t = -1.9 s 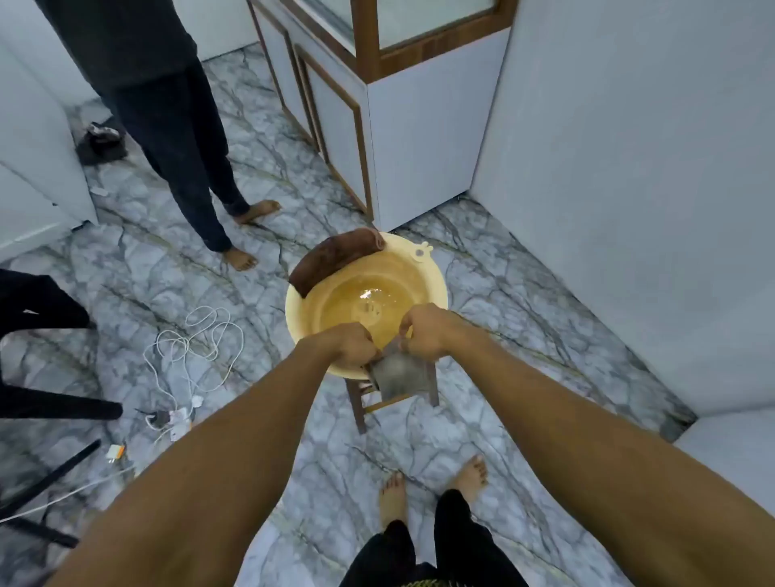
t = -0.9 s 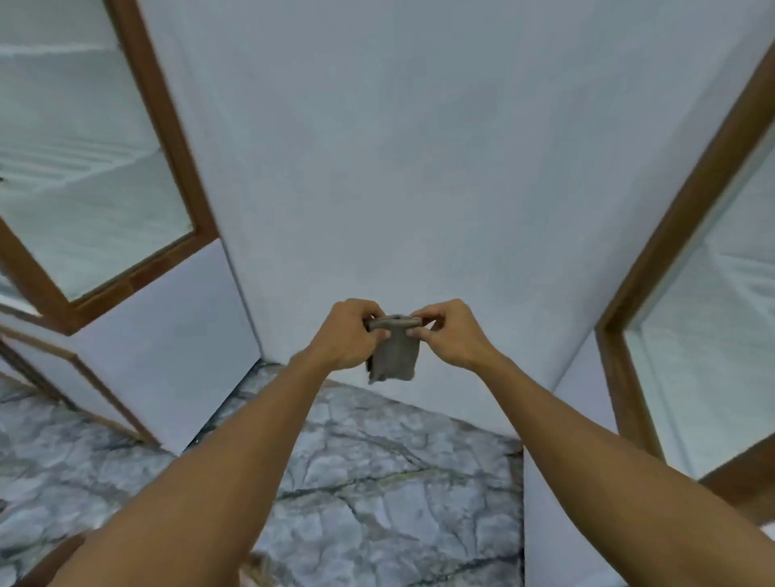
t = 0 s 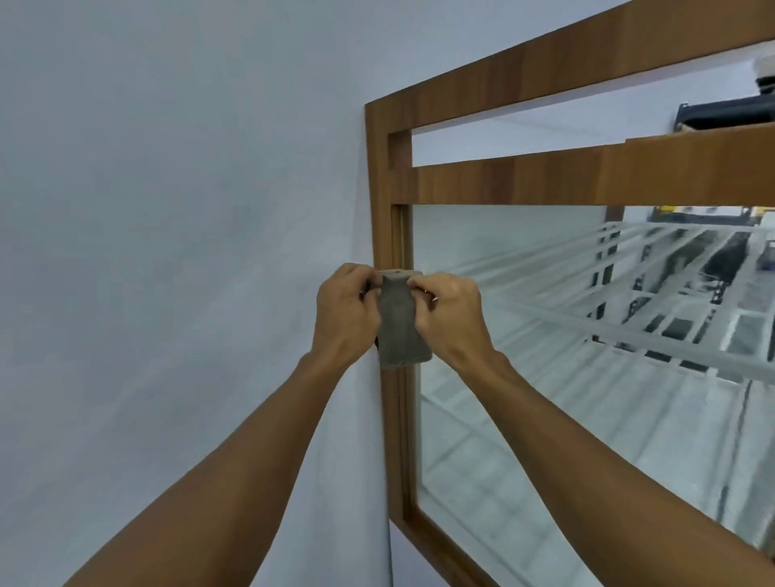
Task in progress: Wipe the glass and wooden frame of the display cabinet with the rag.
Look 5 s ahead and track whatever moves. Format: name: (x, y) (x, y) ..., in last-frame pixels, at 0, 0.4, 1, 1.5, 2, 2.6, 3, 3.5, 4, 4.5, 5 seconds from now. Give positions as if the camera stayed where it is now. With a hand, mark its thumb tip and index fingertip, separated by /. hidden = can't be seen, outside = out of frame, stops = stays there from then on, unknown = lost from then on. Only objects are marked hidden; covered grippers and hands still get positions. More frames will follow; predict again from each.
grey folded rag: (400, 318) (418, 246) (428, 240) (449, 239) (507, 250) (608, 258) outside outside (717, 328) (509, 278) (431, 301)
left hand: (367, 290)/(379, 288) (434, 268)/(419, 228) (456, 260)/(442, 221) (480, 259)/(470, 215) (524, 285)/(523, 235) (648, 293)/(650, 228) outside outside (756, 385)/outside (532, 308)/(530, 261) (458, 322)/(446, 280)
right hand: (421, 289)/(409, 285) (429, 225)/(425, 216) (512, 273)/(521, 232) (510, 275)/(529, 228) (574, 283)/(581, 226) (674, 289)/(701, 222) outside outside outside (551, 299)/(574, 251) (465, 298)/(477, 258)

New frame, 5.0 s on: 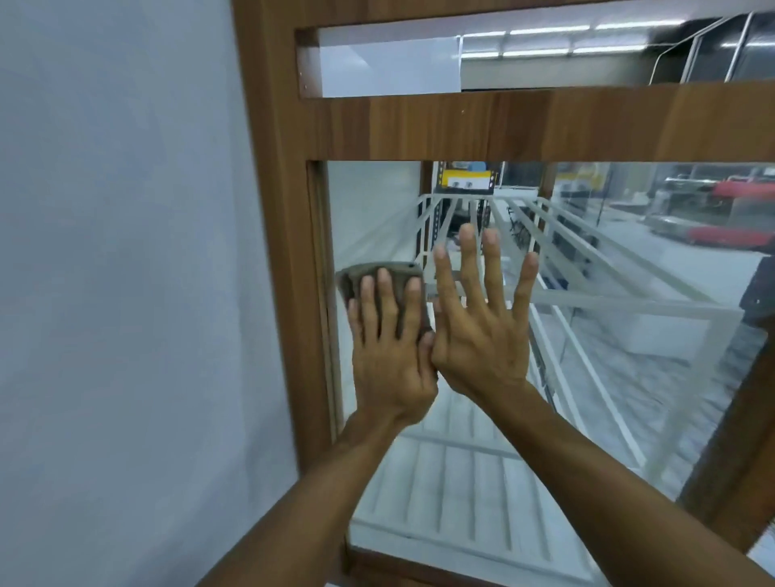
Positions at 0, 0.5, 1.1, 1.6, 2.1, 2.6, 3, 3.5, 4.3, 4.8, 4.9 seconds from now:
grey folded rag: (384, 303) (406, 276) (530, 294) (660, 294) (736, 329) (569, 324) (404, 318) (371, 346) (403, 377) (516, 394) (550, 426)
left hand: (425, 323)/(406, 271) (440, 301)/(428, 250) (561, 326)/(567, 274) (716, 325)/(708, 267) (768, 371)/outside (594, 356)/(602, 305) (436, 341)/(431, 293) (404, 367)/(394, 322) (435, 393)/(425, 351) (551, 421)/(550, 371) (582, 459)/(595, 410)
right hand: (442, 291)/(452, 236) (503, 314)/(511, 265) (630, 307)/(658, 253) outside outside (627, 349)/(671, 297) (447, 341)/(462, 298) (452, 346)/(450, 302) (506, 387)/(518, 348) (569, 431)/(587, 380) (593, 443)/(611, 391)

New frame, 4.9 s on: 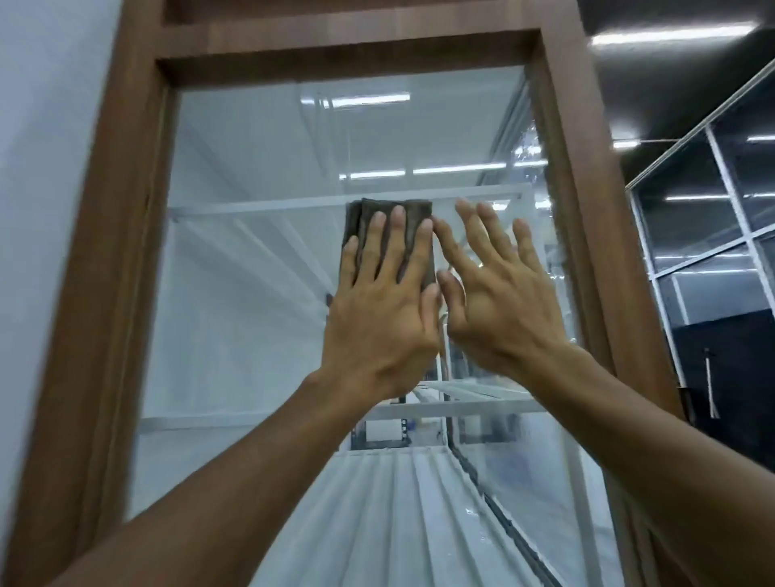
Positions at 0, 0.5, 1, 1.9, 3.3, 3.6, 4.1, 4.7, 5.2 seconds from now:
grey folded rag: (387, 248) (490, 208) (529, 270) (164, 345) (548, 369) (476, 379) (232, 396) (335, 457) (434, 406)
left hand: (433, 284)/(423, 217) (535, 235)/(522, 174) (579, 308)/(563, 238) (201, 367)/(186, 299) (595, 423)/(584, 345) (517, 431)/(507, 356) (274, 429)/(261, 355) (377, 506)/(367, 423) (475, 452)/(464, 373)
right hand: (441, 268)/(438, 212) (589, 277)/(591, 208) (595, 316)/(599, 240) (295, 370)/(311, 295) (619, 397)/(623, 321) (535, 427)/(541, 345) (301, 445)/(301, 371) (391, 462)/(394, 388) (571, 460)/(566, 384)

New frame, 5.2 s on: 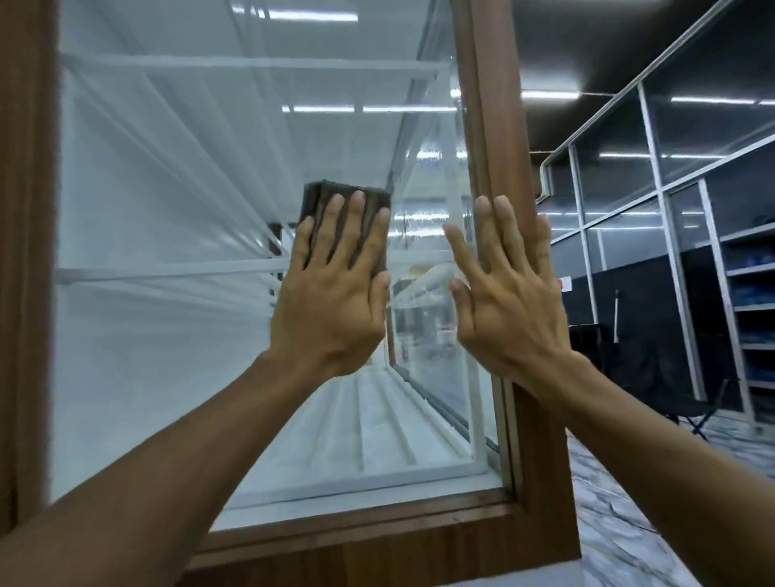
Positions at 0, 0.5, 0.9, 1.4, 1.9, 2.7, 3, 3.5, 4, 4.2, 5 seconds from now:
grey folded rag: (344, 236) (448, 256) (361, 282) (148, 299) (135, 325) (414, 284) (455, 323) (416, 350) (234, 378) (154, 386) (97, 442)
left hand: (378, 272)/(371, 208) (484, 298)/(478, 236) (393, 327)/(392, 264) (194, 334)/(180, 266) (188, 350)/(159, 285) (461, 317)/(444, 255) (497, 363)/(488, 301) (451, 389)/(447, 327) (272, 415)/(268, 349) (199, 419)/(192, 352) (171, 460)/(132, 394)
right hand: (454, 277)/(455, 218) (500, 278)/(505, 217) (415, 296)/(429, 237) (223, 334)/(218, 266) (290, 354)/(279, 295) (482, 334)/(498, 273) (510, 357)/(515, 299) (468, 372)/(482, 311) (291, 396)/(300, 329) (216, 401)/(225, 335) (201, 442)/(186, 378)

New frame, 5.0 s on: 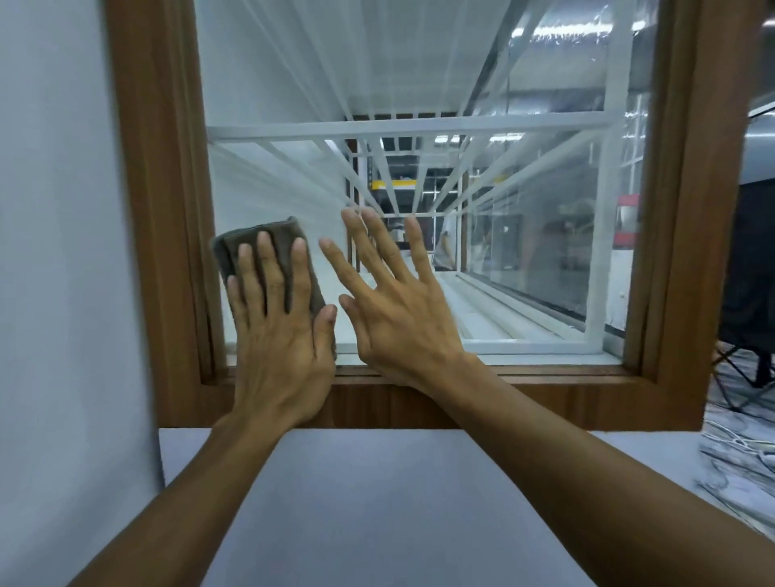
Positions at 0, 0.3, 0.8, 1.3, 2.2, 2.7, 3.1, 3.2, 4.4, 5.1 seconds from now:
grey folded rag: (269, 276) (383, 290) (506, 284) (596, 258) (351, 233) (243, 141) (411, 89) (468, 88) outside outside
left hand: (324, 300)/(291, 240) (442, 324)/(414, 253) (549, 325)/(544, 248) (642, 302)/(638, 229) (390, 269)/(370, 194) (294, 160)/(241, 90) (465, 126)/(444, 37) (513, 137)/(502, 47) outside outside
right hand: (348, 289)/(334, 230) (452, 291)/(441, 235) (553, 289)/(561, 227) (672, 276)/(693, 211) (441, 250)/(447, 180) (340, 195)/(334, 128) (492, 160)/(488, 94) (563, 144)/(564, 69) outside outside

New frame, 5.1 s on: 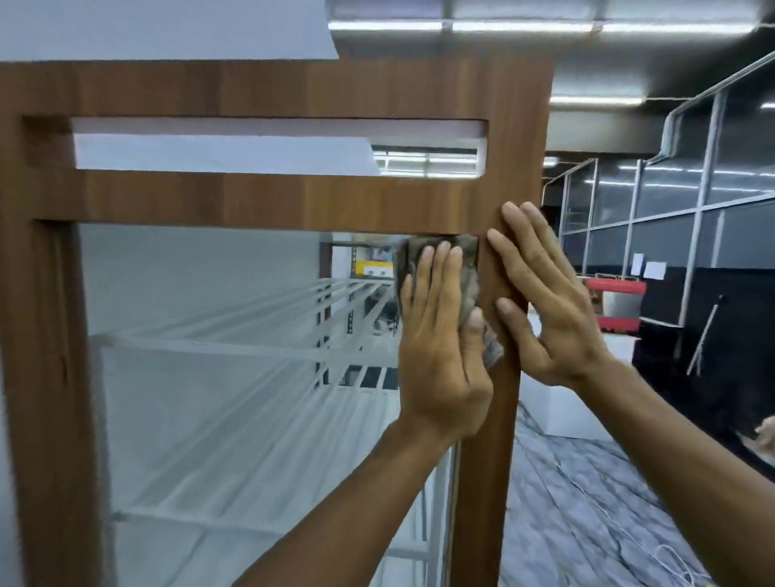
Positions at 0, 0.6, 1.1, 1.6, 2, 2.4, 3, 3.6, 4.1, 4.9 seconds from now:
grey folded rag: (442, 290) (460, 290) (469, 292) (530, 287) (521, 294) (514, 309) (485, 285) (470, 283) (455, 281) (447, 276)
left hand: (463, 305)/(442, 250) (483, 312)/(449, 265) (483, 303)/(458, 255) (535, 310)/(537, 265) (512, 323)/(527, 275) (494, 328)/(523, 277) (475, 297)/(482, 256) (461, 288)/(466, 255) (452, 296)/(454, 264) (447, 292)/(447, 260)
right hand: (501, 290)/(503, 227) (505, 289)/(515, 230) (532, 279)/(518, 231) (492, 299)/(497, 255) (475, 306)/(484, 259) (461, 311)/(459, 268) (454, 312)/(458, 273) (445, 308)/(449, 268) (442, 295)/(446, 263) (440, 286)/(441, 255)

